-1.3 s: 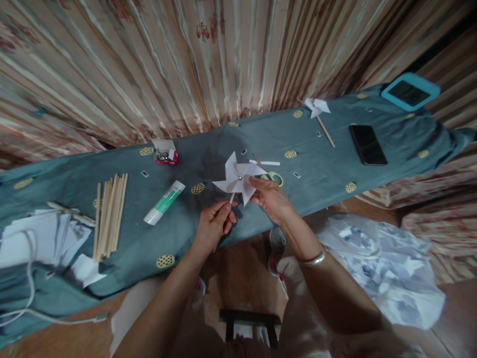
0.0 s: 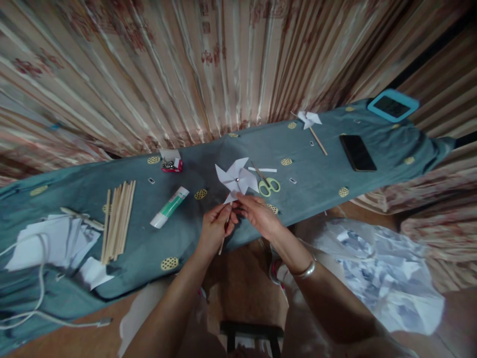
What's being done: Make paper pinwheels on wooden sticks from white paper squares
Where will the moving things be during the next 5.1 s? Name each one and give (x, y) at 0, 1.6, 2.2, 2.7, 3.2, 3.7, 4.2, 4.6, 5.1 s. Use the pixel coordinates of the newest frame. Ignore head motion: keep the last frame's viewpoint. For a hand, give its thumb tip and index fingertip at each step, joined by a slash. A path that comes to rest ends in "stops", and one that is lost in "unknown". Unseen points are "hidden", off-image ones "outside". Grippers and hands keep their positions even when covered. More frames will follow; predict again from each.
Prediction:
white paper pinwheel on wooden stick: (236, 181) (307, 119) (305, 122) stops
white paper square: hidden hidden hidden hidden hidden hidden (27, 245) (43, 251) (212, 223)
left hand: (235, 204)/(237, 211) (227, 204)/(230, 199) (229, 215)/(232, 208) (203, 338)/(211, 334) unknown
right hand: (236, 194)/(234, 201) (312, 145)/(319, 143) (301, 151)/(304, 151) (209, 226)/(208, 220) (209, 226)/(206, 215) (209, 226)/(208, 214) (209, 225)/(207, 214) (210, 225)/(207, 214) (236, 218)/(233, 200)

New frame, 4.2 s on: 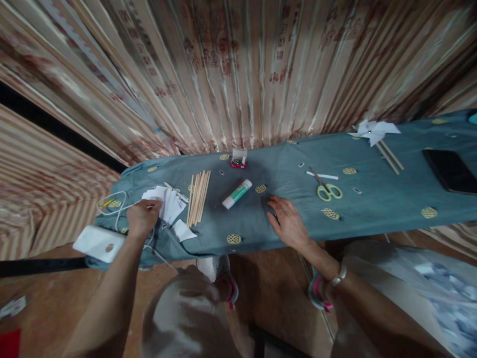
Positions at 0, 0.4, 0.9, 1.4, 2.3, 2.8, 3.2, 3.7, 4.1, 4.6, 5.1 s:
white paper square: (151, 198) (161, 203) (273, 210) (283, 219) (275, 217) stops
left hand: (160, 202)/(159, 207) (159, 198)/(157, 202) (277, 228)/(278, 228) (278, 236)/(283, 234) (271, 237)/(269, 230) (283, 253)/(284, 228) (283, 255)/(283, 229) (282, 256)/(284, 229) (281, 256)/(282, 228) (282, 255)/(282, 229) (273, 255)/(277, 233)
right hand: (268, 213)/(266, 204) (269, 212)/(266, 204) (295, 211)/(292, 195) (297, 229)/(289, 226) (282, 213)/(281, 215) (280, 211)/(280, 214) (279, 211)/(280, 214) (278, 210)/(279, 213) (279, 216)/(281, 201) (283, 215)/(284, 211) (290, 211)/(292, 204)

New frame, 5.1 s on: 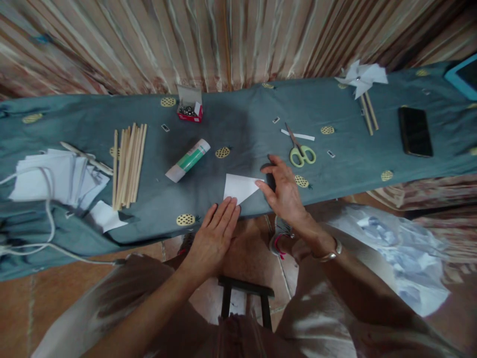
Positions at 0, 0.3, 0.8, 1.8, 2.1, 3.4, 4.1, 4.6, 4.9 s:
white paper square: (238, 187) (237, 190) (240, 190) (259, 154) (251, 145) (237, 139) (239, 142) (245, 143) (248, 143)
green-handled scissors: (299, 150) (299, 150) (299, 150) (297, 147) (295, 150) (277, 180) (277, 183) (278, 180) (281, 178)
left hand: (233, 232)/(239, 209) (219, 241)/(230, 219) (227, 217)/(224, 192) (275, 161)/(258, 157) (269, 153)/(252, 148) (255, 142)/(248, 143) (258, 145)/(249, 147) (262, 146)/(254, 148) (264, 147)/(258, 148)
right hand: (255, 182)/(258, 173) (260, 180)/(260, 174) (250, 189)/(247, 172) (298, 157)/(300, 152) (293, 157)/(293, 151) (276, 194)/(261, 185) (274, 195)/(262, 186) (274, 189)/(263, 186) (275, 187)/(266, 184)

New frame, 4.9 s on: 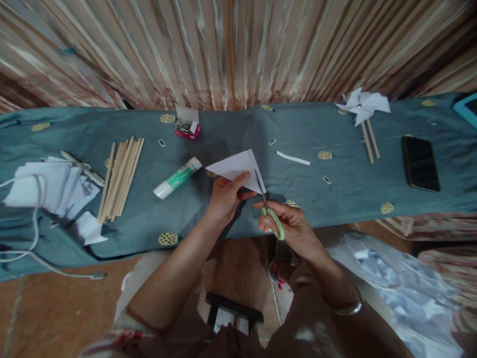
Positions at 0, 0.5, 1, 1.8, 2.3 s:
white paper square: (238, 167) (249, 169) (253, 171) (259, 176) (260, 178)
green-handled scissors: (267, 209) (274, 207) (277, 206) (281, 203) (284, 203)
left hand: (253, 174)/(249, 172) (265, 176)/(259, 175) (269, 179)/(263, 178) (276, 183)/(269, 183) (279, 186)/(273, 187)
right hand: (259, 218)/(254, 210) (267, 214)/(263, 208) (269, 213)/(267, 214) (272, 208)/(272, 215) (276, 207)/(274, 213)

